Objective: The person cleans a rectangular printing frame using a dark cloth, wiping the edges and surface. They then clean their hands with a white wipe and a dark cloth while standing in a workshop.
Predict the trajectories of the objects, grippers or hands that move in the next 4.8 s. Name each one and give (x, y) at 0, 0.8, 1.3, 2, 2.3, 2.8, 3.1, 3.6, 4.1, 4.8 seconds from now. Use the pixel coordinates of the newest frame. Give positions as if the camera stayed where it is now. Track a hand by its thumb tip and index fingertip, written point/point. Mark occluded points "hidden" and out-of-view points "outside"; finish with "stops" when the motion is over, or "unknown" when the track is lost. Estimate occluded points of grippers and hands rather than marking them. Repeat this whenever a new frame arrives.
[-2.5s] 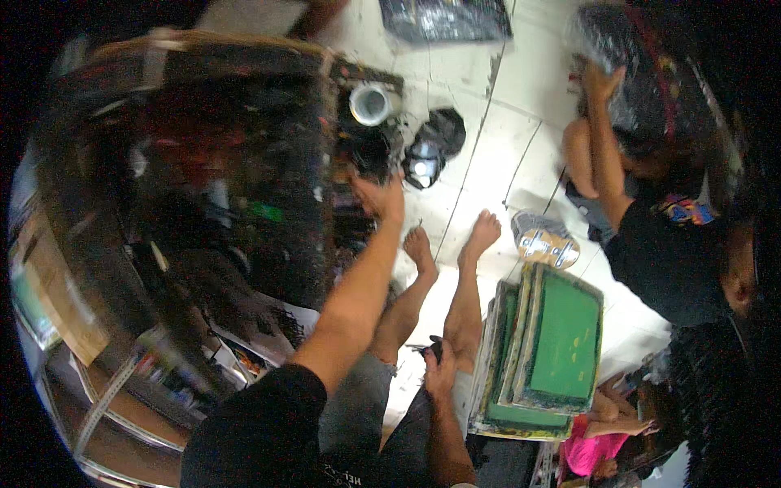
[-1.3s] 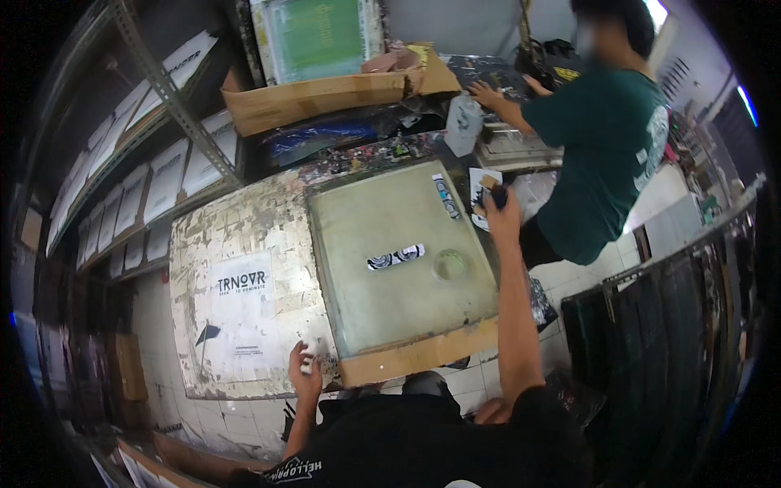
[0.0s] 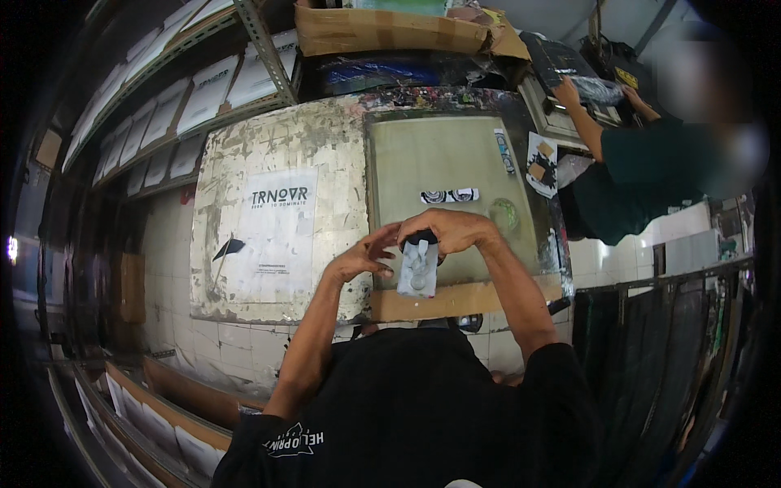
dark cloth rag: (420, 237) (466, 272) (468, 267) (476, 291) (478, 288) (503, 283) (548, 264) (568, 265) (510, 282) (476, 278)
stained white plastic bottle: (417, 267) (422, 268) (399, 254) (427, 265) (432, 262) (453, 257) (510, 245) (549, 234) stops
left hand: (390, 275)/(401, 227) (417, 288)/(415, 253) (419, 273)/(423, 241) (440, 270)/(448, 260) (445, 267)/(451, 259) (473, 272)/(476, 250) (503, 264)/(497, 231) (540, 257)/(535, 219) (496, 284)/(485, 214) (469, 277)/(454, 244)
right hand: (437, 262)/(405, 246) (462, 287)/(466, 260) (463, 265)/(462, 258) (477, 276)/(472, 272) (482, 276)/(478, 272) (511, 271)/(508, 266) (552, 260)/(552, 252) (573, 267)/(573, 258) (511, 287)/(513, 268) (481, 275)/(474, 271)

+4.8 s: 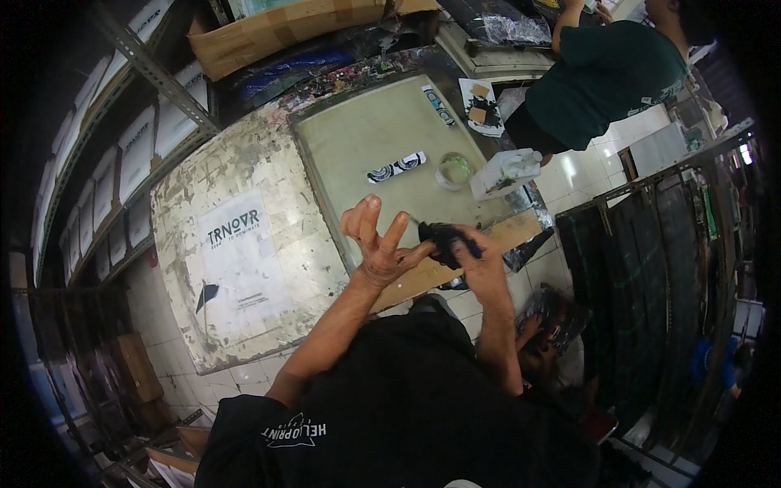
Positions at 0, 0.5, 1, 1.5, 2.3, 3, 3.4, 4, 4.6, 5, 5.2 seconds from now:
dark cloth rag: (447, 242) (436, 244) (435, 234) (472, 217) (425, 226) (405, 234) (435, 218) (400, 234) (407, 224) (407, 233) (401, 223)
left hand: (439, 243)/(410, 217) (433, 249)/(411, 231) (424, 241)/(390, 199) (416, 218)/(336, 154) (424, 227)/(369, 177) (423, 235)/(372, 183) (428, 286)/(363, 183) (417, 294)/(390, 184) (417, 291)/(397, 193) (419, 289)/(386, 180) (417, 293)/(390, 184)
right hand: (451, 237)/(443, 235) (439, 237)/(432, 238) (436, 235)/(429, 227) (464, 223)/(469, 205) (413, 238)/(416, 227) (400, 246)/(407, 234) (419, 220)/(424, 213) (402, 245)/(393, 236) (404, 238)/(396, 227) (405, 241)/(401, 229) (397, 237)/(393, 225)

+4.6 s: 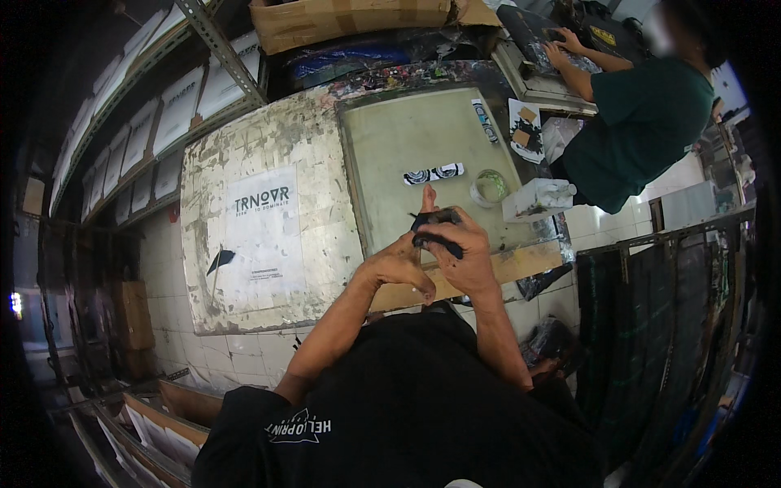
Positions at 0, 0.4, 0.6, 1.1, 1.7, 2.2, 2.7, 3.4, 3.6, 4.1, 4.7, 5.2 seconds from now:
dark cloth rag: (436, 231) (434, 240) (430, 229) (436, 241) (440, 228) (429, 235) (434, 248) (475, 197) (394, 240) (374, 237) (373, 232) (355, 238)
left hand: (431, 298)/(431, 199) (434, 297)/(423, 184) (431, 300)/(426, 189) (434, 300)/(422, 183) (443, 290)/(420, 181) (446, 265)/(408, 175) (441, 273)/(395, 170) (308, 246)/(426, 188) (320, 213)/(416, 183) (318, 205)/(400, 175) (286, 203)/(367, 157) (281, 204)/(355, 155)
right hand: (431, 244)/(425, 231) (430, 247)/(429, 235) (424, 241)/(422, 229) (432, 248)/(428, 236) (429, 241)/(427, 228) (428, 252)/(420, 240) (432, 255)/(427, 246) (454, 207)/(456, 187) (400, 246)/(389, 226) (377, 249)/(368, 238) (368, 245)/(361, 233) (353, 249)/(346, 238)

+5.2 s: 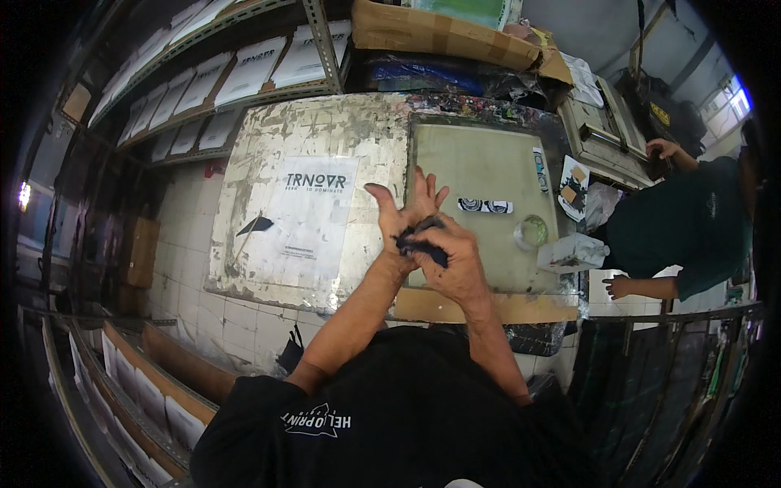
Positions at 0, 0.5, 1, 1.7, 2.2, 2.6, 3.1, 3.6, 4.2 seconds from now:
dark cloth rag: (420, 240) (415, 244) (405, 238) (436, 248) (441, 244) (473, 227) (476, 224) (467, 224) (531, 260)
left hand: (358, 188)/(429, 167) (353, 193)/(414, 165) (371, 195)/(423, 176) (432, 241)/(455, 188) (441, 253)/(441, 197) (459, 252)/(443, 186) (468, 245)/(480, 207) (471, 229)/(474, 207) (530, 269)/(534, 241)
right hand: (414, 250)/(412, 237) (407, 255)/(402, 240) (402, 249)/(399, 236) (426, 243)/(423, 233) (435, 236)/(428, 231) (505, 212)/(474, 195) (513, 223)/(471, 205) (539, 234)/(477, 221) (540, 266)/(530, 253)

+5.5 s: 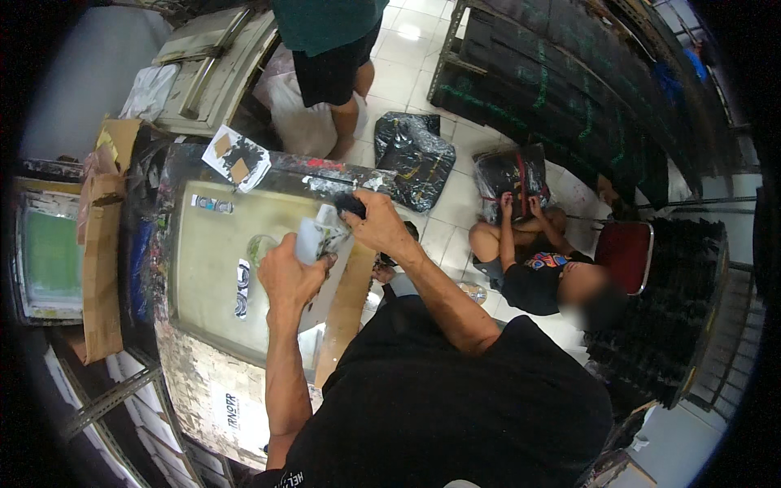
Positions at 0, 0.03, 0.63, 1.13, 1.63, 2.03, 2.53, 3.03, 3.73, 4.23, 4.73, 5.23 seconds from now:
dark cloth rag: (349, 205) (344, 207) (290, 201) (244, 178) (242, 203) (228, 324) (273, 425) (340, 481) outside outside outside outside
stained white plastic bottle: (317, 238) (313, 240) (261, 243) (152, 178) stops
left hand: (331, 260)/(305, 252) (330, 261)/(304, 254) (280, 260)/(251, 257) (162, 178)/(150, 188) (184, 183)/(159, 199) (225, 335)/(207, 331) (273, 426)/(264, 431) (340, 483)/outside outside outside outside outside
right hand: (350, 214)/(353, 207) (348, 216)/(350, 208) (285, 211)/(281, 201) (243, 184)/(240, 173) (242, 202)/(237, 200) (224, 303)/(220, 316) (252, 403)/(270, 412) (302, 481)/(339, 486) outside/(381, 486) outside outside outside

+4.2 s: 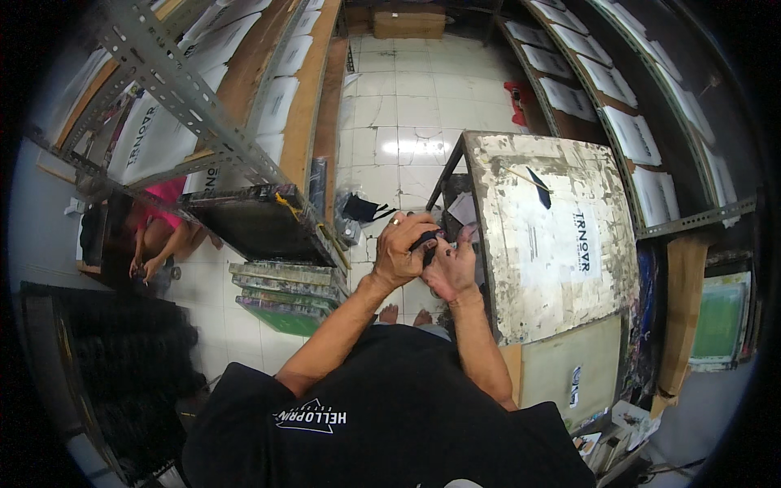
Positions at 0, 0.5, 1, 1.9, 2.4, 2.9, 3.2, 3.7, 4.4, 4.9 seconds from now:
dark cloth rag: (427, 244) (410, 254) (372, 237) (350, 238) (344, 249) (351, 249) (358, 244) (343, 248) (323, 265) (330, 284)
left hand: (433, 238)/(433, 225) (414, 243)/(417, 232) (373, 221)/(373, 214) (341, 213)/(350, 228) (333, 223)/(334, 231) (342, 228)/(340, 232) (356, 239)/(353, 226) (334, 227)/(344, 233) (315, 235)/(329, 247) (321, 249)/(333, 258)
right hand: (476, 224)/(413, 225) (450, 219)/(389, 228) (439, 217)/(368, 228) (423, 230)/(349, 246) (413, 237)/(351, 226) (345, 283)/(357, 218) (355, 271)/(369, 212) (346, 287)/(362, 218) (344, 303)/(339, 231) (338, 312)/(318, 262)

